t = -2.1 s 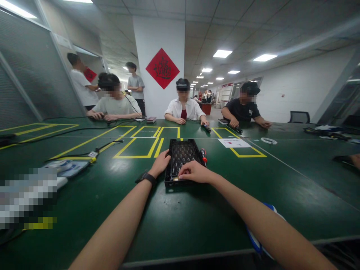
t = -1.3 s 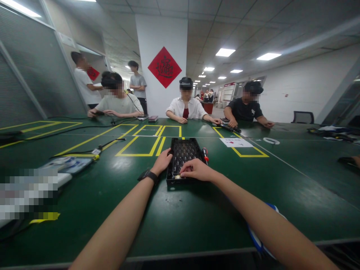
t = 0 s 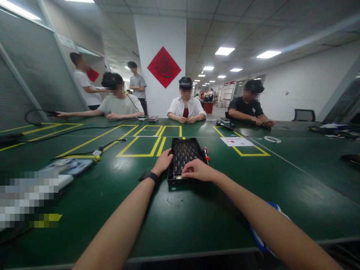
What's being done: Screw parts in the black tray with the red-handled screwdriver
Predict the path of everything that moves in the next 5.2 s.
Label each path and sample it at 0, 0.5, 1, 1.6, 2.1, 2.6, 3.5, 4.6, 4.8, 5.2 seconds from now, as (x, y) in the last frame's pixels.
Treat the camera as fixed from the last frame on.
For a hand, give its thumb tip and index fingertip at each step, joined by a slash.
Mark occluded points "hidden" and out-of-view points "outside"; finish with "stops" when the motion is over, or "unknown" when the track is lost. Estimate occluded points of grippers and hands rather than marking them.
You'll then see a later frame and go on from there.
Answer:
small shiny metal strip: (181, 177) (181, 177) (181, 177) (181, 176) (182, 166) (182, 176) (188, 175) stops
right hand: (183, 178)/(183, 176) (183, 177)/(183, 176) (184, 178)/(183, 175) (183, 178)/(183, 175) (185, 165)/(184, 165) (184, 177)/(183, 175) (185, 158)/(186, 158) (179, 165)/(183, 166) (178, 169)/(180, 169) (178, 176)/(176, 175)

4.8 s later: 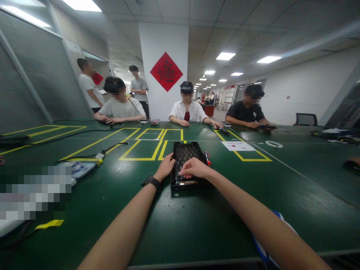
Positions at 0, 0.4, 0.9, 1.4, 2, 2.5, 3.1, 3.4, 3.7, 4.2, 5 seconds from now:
red and black screwdriver: (208, 159) (208, 159) (208, 159) (209, 158) (203, 139) (197, 145) (196, 149) stops
left hand: (174, 159)/(174, 153) (173, 159)/(175, 153) (174, 159)/(174, 153) (174, 160)/(174, 153) (176, 160)/(177, 152) (187, 170)/(186, 168) (188, 172)/(187, 172) stops
right hand: (180, 174)/(181, 174) (180, 181)/(178, 180) (179, 182)/(179, 182) (209, 161)/(211, 162) (200, 144)/(197, 148) (189, 157)/(188, 157) (191, 159)/(188, 158) (191, 159)/(187, 157) (190, 161)/(187, 159) (191, 160)/(185, 156) (189, 162)/(188, 159)

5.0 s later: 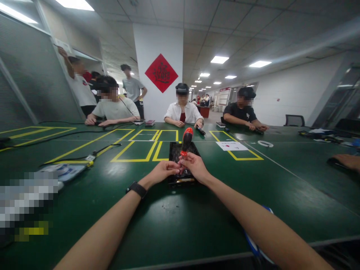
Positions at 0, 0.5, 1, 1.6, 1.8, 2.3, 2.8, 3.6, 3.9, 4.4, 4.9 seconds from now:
right hand: (182, 162)/(181, 159) (184, 159)/(179, 156) (182, 160)/(180, 158) (182, 162)/(182, 158) (185, 157)/(184, 151) (190, 153)/(187, 151) (191, 153)/(185, 151) stops

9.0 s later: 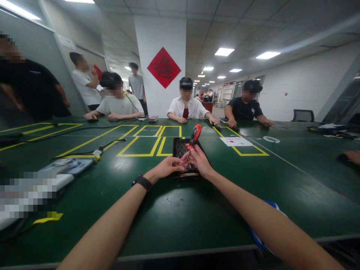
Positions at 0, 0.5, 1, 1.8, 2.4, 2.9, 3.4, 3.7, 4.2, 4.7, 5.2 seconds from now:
red and black screwdriver: (192, 143) (193, 142) (193, 144) (193, 143) (200, 143) (203, 142) (200, 142) (199, 143) (193, 144) stops
left hand: (185, 170)/(186, 169) (185, 169)/(185, 170) (185, 168)/(185, 170) (186, 167)/(184, 165) (184, 169)/(185, 165) (184, 169)/(184, 165) (185, 169)/(184, 166) (180, 158)/(183, 160) (181, 157)/(180, 170) (177, 154)/(180, 172) (185, 166)/(182, 166)
right hand: (193, 149)/(188, 146) (194, 149)/(189, 145) (195, 148)/(190, 145) (194, 149)/(190, 145) (200, 146)/(197, 144) (203, 145)/(200, 144) (200, 146)/(197, 144) (200, 146)/(196, 144) (194, 149)/(190, 147) (193, 150)/(190, 148) (195, 148)/(193, 146)

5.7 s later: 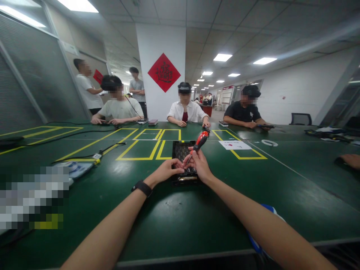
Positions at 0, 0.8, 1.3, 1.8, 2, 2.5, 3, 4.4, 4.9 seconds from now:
red and black screwdriver: (197, 146) (195, 148) (192, 146) (194, 147) (193, 147) (194, 147) (194, 146) (205, 143) (208, 147)
left hand: (184, 170)/(183, 169) (185, 170)/(182, 172) (185, 171)/(183, 170) (185, 172)/(183, 171) (184, 172)/(185, 171) (185, 171)/(184, 171) (185, 171)/(184, 170) (176, 157)/(175, 153) (175, 160)/(177, 157)
right hand: (195, 152)/(191, 149) (194, 152)/(190, 149) (192, 153)/(189, 150) (192, 153)/(187, 150) (193, 153)/(187, 150) (193, 153)/(187, 150) (193, 153)/(188, 149) (202, 146)/(200, 145) (202, 148)/(202, 148)

